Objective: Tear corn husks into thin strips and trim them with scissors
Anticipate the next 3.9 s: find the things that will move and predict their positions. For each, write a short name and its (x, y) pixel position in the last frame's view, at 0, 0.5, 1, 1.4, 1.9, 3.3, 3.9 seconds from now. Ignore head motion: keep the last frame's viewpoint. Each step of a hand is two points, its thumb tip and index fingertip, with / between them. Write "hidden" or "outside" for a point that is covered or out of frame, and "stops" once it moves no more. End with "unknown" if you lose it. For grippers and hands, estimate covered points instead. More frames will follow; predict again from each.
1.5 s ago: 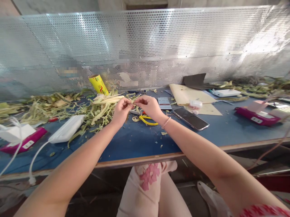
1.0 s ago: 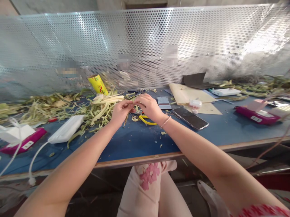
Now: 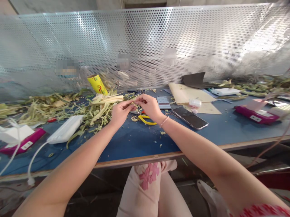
left hand: (136, 105)/(135, 101) (135, 104)/(133, 102) (136, 104)/(134, 104) (135, 103)/(133, 104) (138, 107)/(136, 107) (134, 104)/(132, 105) (135, 106)/(133, 105)

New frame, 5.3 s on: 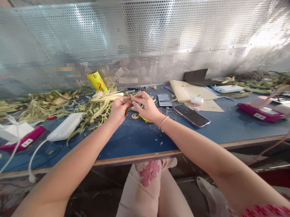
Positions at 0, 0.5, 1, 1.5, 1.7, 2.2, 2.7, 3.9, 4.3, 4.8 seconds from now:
right hand: (134, 103)/(127, 98) (134, 101)/(129, 101) (136, 102)/(131, 96) (134, 102)/(132, 101) (134, 102)/(132, 101) (135, 102)/(134, 98) (134, 101)/(136, 99) (135, 102)/(137, 94) (135, 100)/(137, 94) (135, 102)/(134, 97)

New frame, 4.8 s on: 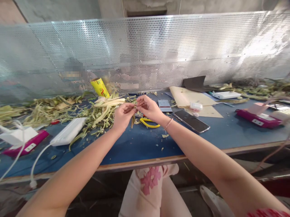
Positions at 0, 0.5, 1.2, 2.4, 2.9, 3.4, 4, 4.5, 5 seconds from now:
left hand: (137, 109)/(134, 106) (139, 111)/(135, 109) (138, 108)/(133, 106) (137, 108)/(137, 107) (138, 109)/(136, 108) (135, 106)/(136, 106) (132, 106)/(133, 106) (131, 105)/(132, 106) (133, 104)/(134, 106)
right hand: (137, 108)/(137, 103) (137, 109)/(137, 103) (138, 107)/(138, 100) (139, 107)/(140, 102) (139, 106)/(143, 102) (139, 106)/(141, 105) (137, 107)/(135, 106) (134, 106)/(137, 102) (137, 105)/(139, 102)

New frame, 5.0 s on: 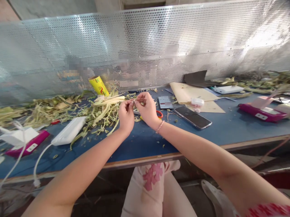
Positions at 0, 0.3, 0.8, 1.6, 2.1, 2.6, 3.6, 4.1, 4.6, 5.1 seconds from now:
small corn husk strip piece: (134, 102) (135, 101) (134, 100) (133, 101) (134, 104) (136, 107) (134, 105) stops
left hand: (133, 102)/(134, 103) (134, 102)/(133, 102) (134, 102)/(133, 99) (135, 103)/(132, 98) (132, 105)/(130, 101) (134, 108)/(133, 106) (136, 104)/(135, 106) (135, 105)/(134, 108) (130, 101)/(130, 105) (131, 103)/(129, 106)
right hand: (136, 102)/(139, 99) (137, 101)/(142, 98) (136, 102)/(140, 98) (138, 102)/(137, 100) (136, 105)/(137, 97) (137, 105)/(137, 106) (136, 108)/(136, 104) (135, 106)/(137, 105) (134, 103)/(137, 105) (135, 105)/(135, 100)

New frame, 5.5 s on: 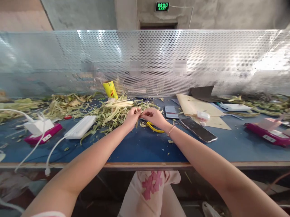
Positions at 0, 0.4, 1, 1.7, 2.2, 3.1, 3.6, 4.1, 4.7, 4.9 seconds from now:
long pale corn husk: hidden (119, 105) (119, 105) (130, 94) (134, 106) (138, 116) (141, 119) (143, 123) (131, 112) (132, 106)
left hand: (142, 111)/(139, 111) (135, 109)/(135, 106) (113, 112)/(112, 112) (144, 96)/(142, 103) (146, 108)/(146, 108) (145, 108)/(142, 112) (147, 110)/(148, 113) (147, 110)/(145, 113) (135, 104)/(133, 107) (133, 104)/(131, 108)
right hand: (142, 117)/(142, 117) (147, 116)/(146, 115) (149, 114)/(147, 116) (142, 112)/(143, 110) (147, 107)/(148, 109) (148, 107)/(149, 107) (147, 108)/(147, 110) (147, 111)/(147, 113) (157, 126)/(157, 122) (156, 126)/(156, 124)

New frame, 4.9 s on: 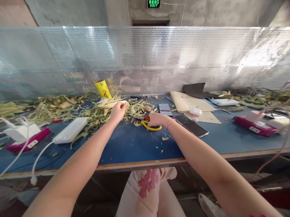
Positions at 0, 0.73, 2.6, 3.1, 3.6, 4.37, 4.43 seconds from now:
long pale corn husk: (126, 106) (120, 101) (122, 102) (123, 104) (125, 105) stops
yellow and red handled scissors: (146, 123) (143, 114) (143, 111) stops
right hand: (150, 125)/(151, 123) (138, 119)/(147, 120) (139, 115)/(145, 115) stops

